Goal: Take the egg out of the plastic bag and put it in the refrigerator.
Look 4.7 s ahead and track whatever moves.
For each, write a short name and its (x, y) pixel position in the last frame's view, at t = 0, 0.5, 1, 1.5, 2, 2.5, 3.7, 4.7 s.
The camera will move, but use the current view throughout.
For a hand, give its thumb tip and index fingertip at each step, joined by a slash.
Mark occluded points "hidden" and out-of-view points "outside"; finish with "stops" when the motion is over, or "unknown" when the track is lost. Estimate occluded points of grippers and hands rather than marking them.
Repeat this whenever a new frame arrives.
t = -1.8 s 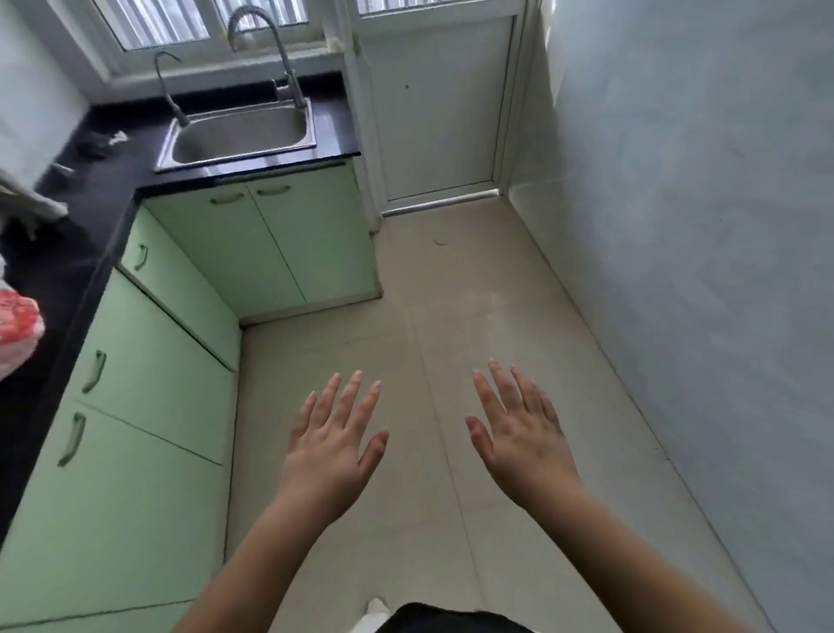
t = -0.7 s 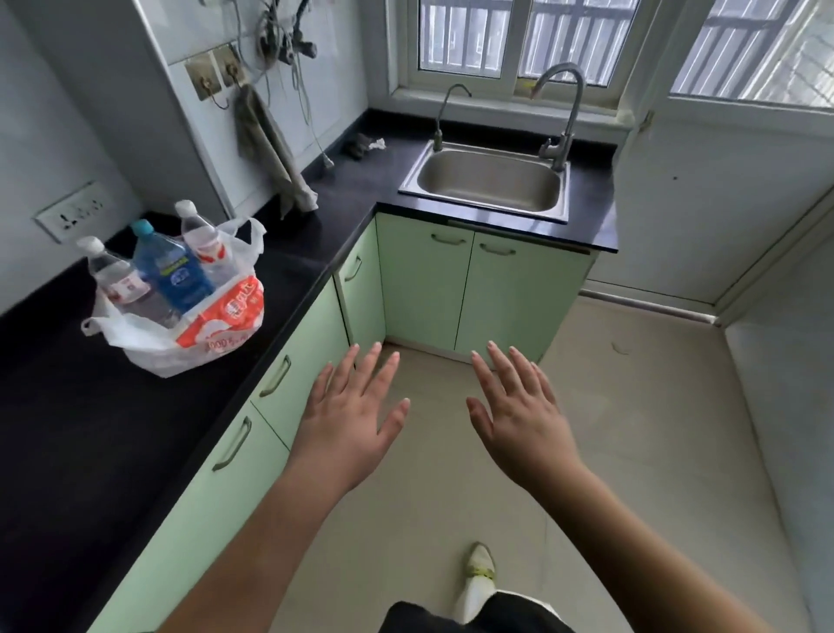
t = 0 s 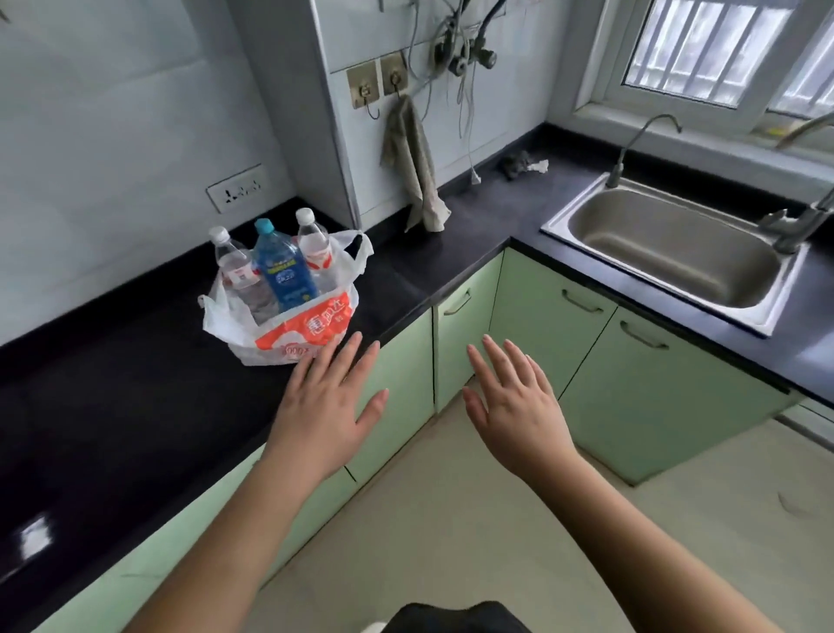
brown egg: hidden hidden hidden hidden hidden hidden (231, 303) (165, 321)
brown egg: hidden hidden hidden hidden hidden hidden (274, 283) (231, 292)
left hand: (382, 388)/(371, 340) (280, 339)/(274, 308) (237, 315)/(233, 290) (260, 300)/(263, 290) (275, 337)/(271, 332) (276, 342)/(271, 325) (244, 304)/(232, 294) (153, 314)/(169, 297)
right hand: (465, 388)/(474, 342) (337, 332)/(347, 301) (273, 305)/(288, 289) (299, 316)/(288, 295) (291, 318)/(285, 314) (279, 335)/(280, 329) (265, 282)/(270, 280) (218, 274)/(235, 291)

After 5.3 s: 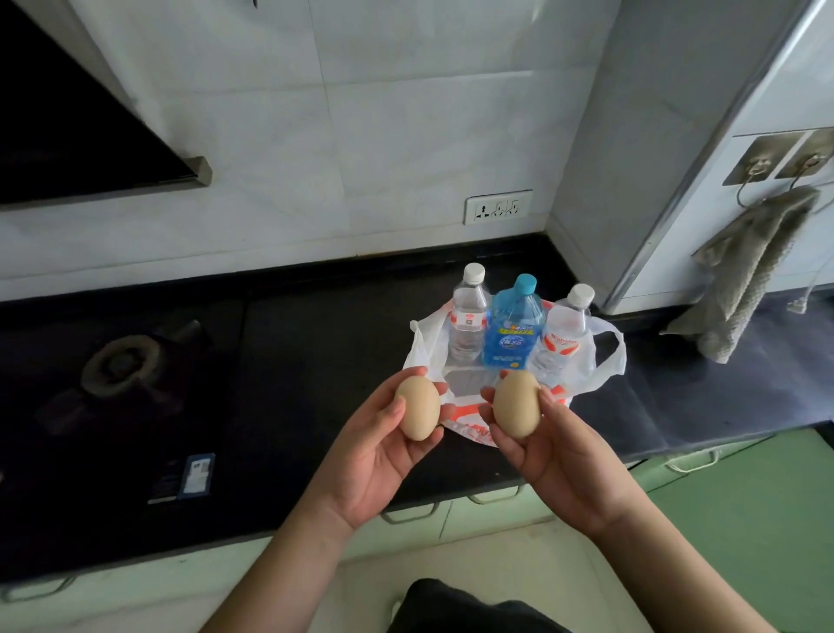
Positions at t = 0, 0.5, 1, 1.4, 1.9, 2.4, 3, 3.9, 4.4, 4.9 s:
brown egg: (417, 407) (497, 447) outside outside hidden hidden hidden hidden hidden hidden
brown egg: (517, 403) (574, 420) (443, 519) outside hidden hidden hidden hidden hidden hidden
left hand: (415, 397)/(434, 370) (506, 440)/(493, 400) outside/(332, 583) unknown
right hand: (535, 392)/(493, 375) (583, 400)/(546, 384) (444, 493)/(400, 490) outside unknown

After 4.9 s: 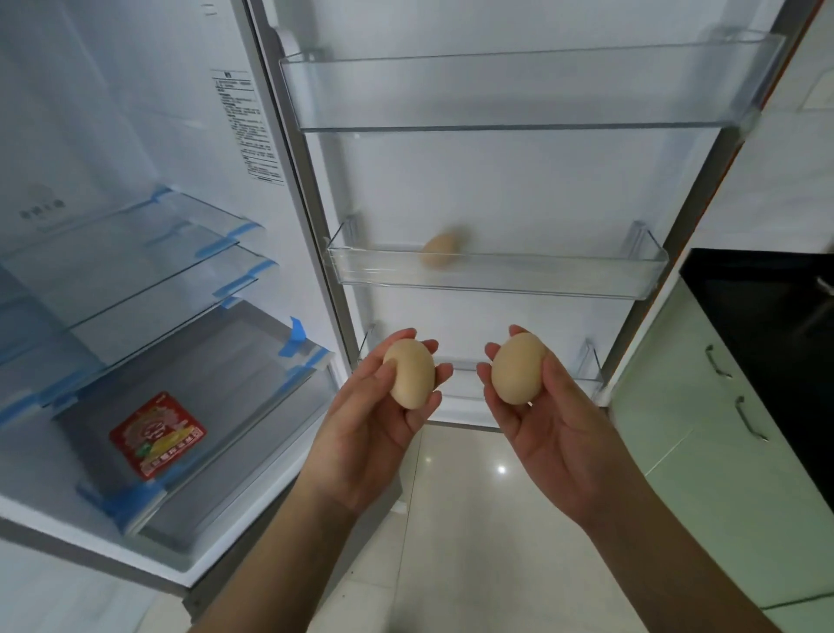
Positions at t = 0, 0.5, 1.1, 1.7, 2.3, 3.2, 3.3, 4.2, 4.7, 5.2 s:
brown egg: (409, 373) (395, 250) (453, 208) (473, 233) (476, 254) (469, 258) stops
brown egg: (519, 368) (493, 257) (526, 203) (514, 239) (508, 255) stops
left hand: (401, 360)/(419, 330) (394, 237)/(411, 222) (465, 225)/(470, 187) (486, 244)/(486, 215) (488, 251)/(479, 245) (492, 253)/(476, 246) (486, 243)/(474, 234) (443, 268)/(437, 231) (434, 325)/(431, 279) (493, 427)/(483, 363)
right hand: (541, 352)/(507, 331) (502, 240)/(491, 226) (527, 199)/(518, 177) (499, 243)/(494, 225) (498, 253)/(491, 239) (493, 255)/(494, 238) (494, 244)/(496, 230) (477, 258)/(495, 214) (468, 303)/(502, 270) (542, 424)/(564, 394)

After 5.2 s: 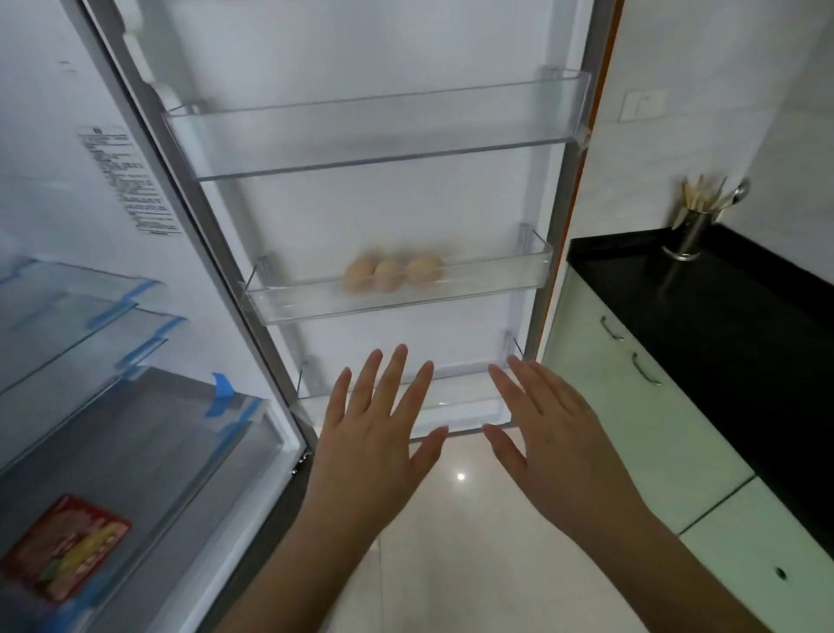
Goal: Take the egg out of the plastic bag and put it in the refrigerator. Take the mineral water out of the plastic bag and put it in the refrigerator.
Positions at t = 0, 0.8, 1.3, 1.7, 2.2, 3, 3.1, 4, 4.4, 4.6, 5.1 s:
left hand: (443, 427)/(422, 370) outside/(406, 533) outside unknown
right hand: (484, 411)/(497, 381) outside/(516, 566) outside unknown

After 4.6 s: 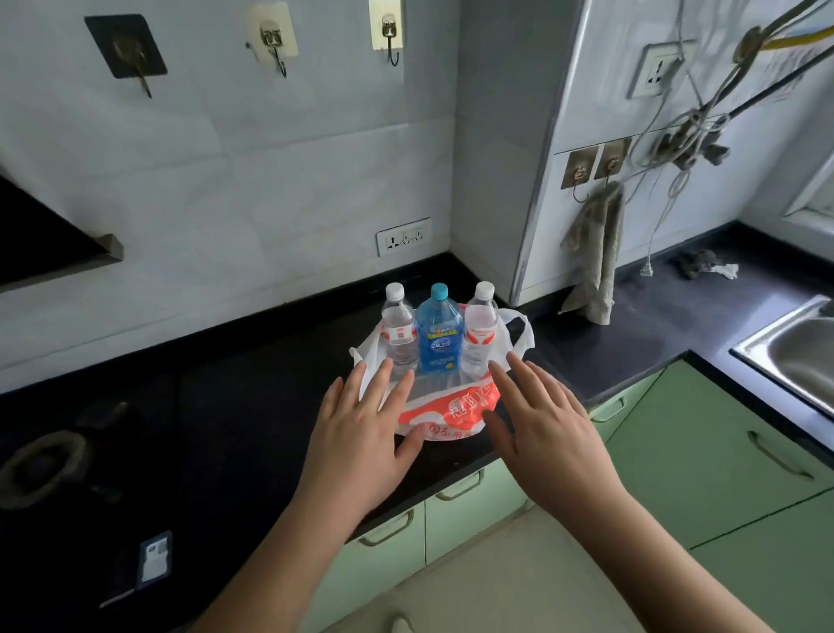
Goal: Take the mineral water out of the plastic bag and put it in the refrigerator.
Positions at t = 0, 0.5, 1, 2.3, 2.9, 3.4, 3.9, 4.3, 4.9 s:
clear water bottle with red and white label: (399, 332) (399, 332) (399, 332) (399, 332) (398, 330) (398, 329) (369, 284) (336, 282) (334, 295)
clear water bottle with red and white label: (480, 330) (480, 330) (480, 330) (481, 324) (485, 331) (492, 312) (499, 261) (494, 262) (502, 250)
left hand: (428, 420)/(406, 376) (405, 356)/(399, 332) (427, 384)/(422, 365) (416, 356)/(388, 333) (421, 346)/(398, 330) (418, 351)/(395, 328) (398, 308)/(382, 284) (356, 304)/(360, 285) (361, 305)/(353, 303)
right hand: (483, 412)/(493, 370) (427, 367)/(440, 345) (445, 365)/(452, 342) (463, 338)/(480, 330) (466, 346)/(480, 345) (463, 342)/(477, 324) (466, 299)/(481, 287) (477, 282)/(470, 284) (501, 282)/(469, 281)

